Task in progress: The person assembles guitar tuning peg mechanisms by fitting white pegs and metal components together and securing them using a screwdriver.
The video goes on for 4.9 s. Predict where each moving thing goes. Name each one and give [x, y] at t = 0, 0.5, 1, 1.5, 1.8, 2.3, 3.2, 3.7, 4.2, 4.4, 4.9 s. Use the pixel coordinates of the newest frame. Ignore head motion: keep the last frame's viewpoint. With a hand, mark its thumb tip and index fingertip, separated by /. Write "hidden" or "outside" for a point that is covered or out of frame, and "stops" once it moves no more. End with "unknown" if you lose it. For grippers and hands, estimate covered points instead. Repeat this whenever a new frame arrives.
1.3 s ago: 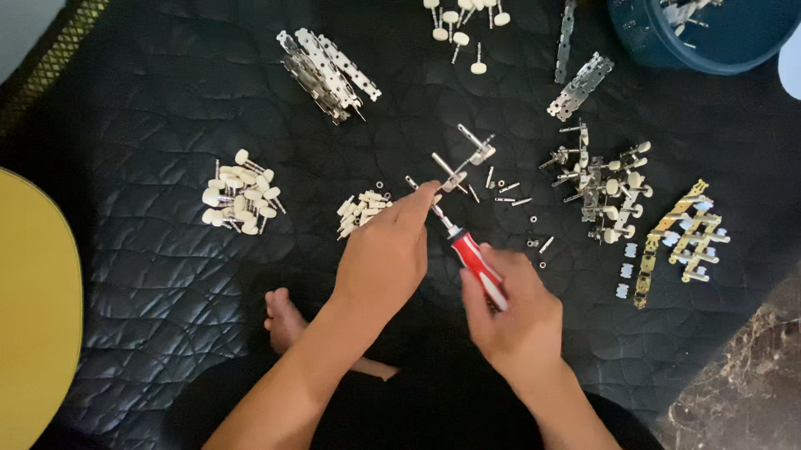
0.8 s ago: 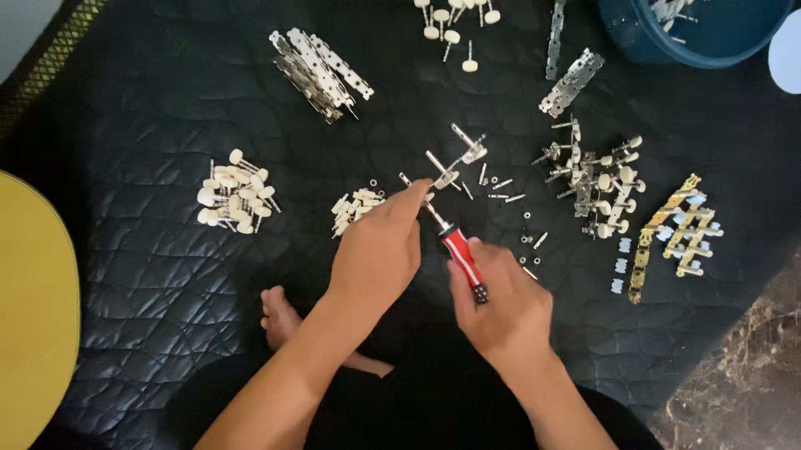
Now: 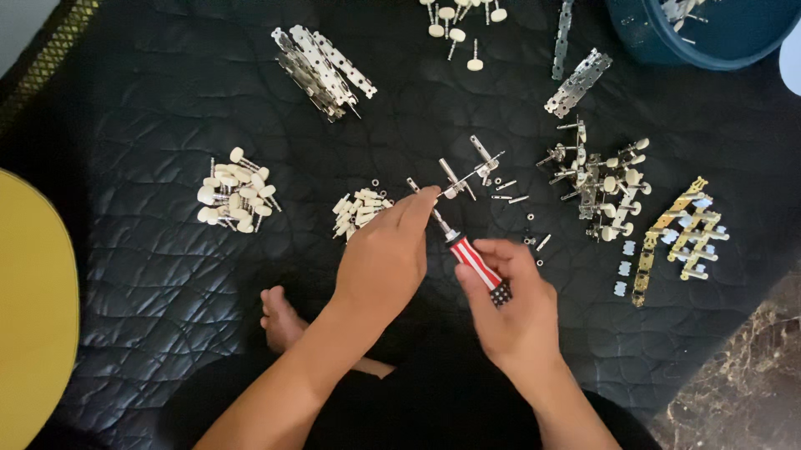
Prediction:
red flag-patterned screwdriver: [469, 256] [468, 251] [465, 249] [469, 255] [471, 250] [470, 253] [473, 254] [562, 234] [494, 251] stops
three-peg guitar tuner assembly: [459, 180] [453, 172] [448, 168] [456, 182] [454, 174] [456, 179] [460, 191] [464, 164] [496, 193] [512, 213] [495, 220]
left hand: [415, 224]/[432, 190] [419, 215]/[430, 179] [419, 214]/[428, 178] [419, 223]/[432, 190] [419, 215]/[430, 181] [422, 223]/[434, 190] [427, 227]/[436, 195] [439, 218]/[455, 194] [454, 235]/[483, 213] [462, 251]/[492, 232] [458, 257]/[487, 231]
right hand: [462, 269]/[475, 241] [461, 265]/[482, 240] [453, 275]/[477, 250] [464, 266]/[479, 243] [464, 276]/[483, 246] [454, 274]/[477, 250] [461, 266]/[469, 246] [533, 257]/[526, 251] [495, 236]/[501, 215] [496, 253]/[493, 243] [488, 265]/[504, 251]

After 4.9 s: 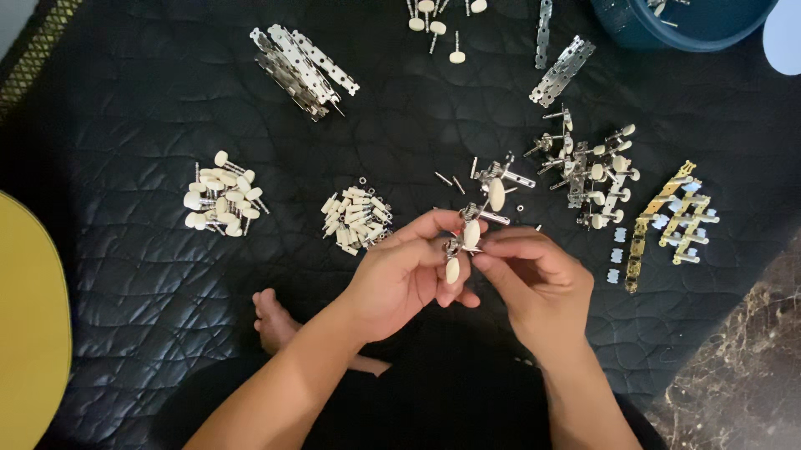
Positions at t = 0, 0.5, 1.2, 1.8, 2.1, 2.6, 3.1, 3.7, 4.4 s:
red flag-patterned screwdriver: [474, 247] [474, 247] [474, 247] [474, 247] [474, 247] [474, 247] [474, 247] [474, 247] [511, 207]
three-peg guitar tuner assembly: [476, 215] [462, 219] [455, 216] [474, 198] [467, 199] [462, 205] [467, 200] [437, 202] [421, 191]
left hand: [441, 254]/[468, 226] [446, 239]/[482, 232] [465, 248]/[486, 234] [462, 246]/[478, 216] [460, 243]/[470, 226] [467, 251]/[470, 234] [464, 246]/[469, 238] [442, 224]/[453, 224] [430, 208]/[439, 200]
right hand: [471, 260]/[486, 245] [474, 271]/[487, 253] [550, 243]/[536, 215] [484, 250]/[486, 231] [492, 261]/[483, 240] [485, 262]/[487, 237] [475, 267]/[485, 244] [460, 261]/[480, 241] [512, 241]/[518, 211]

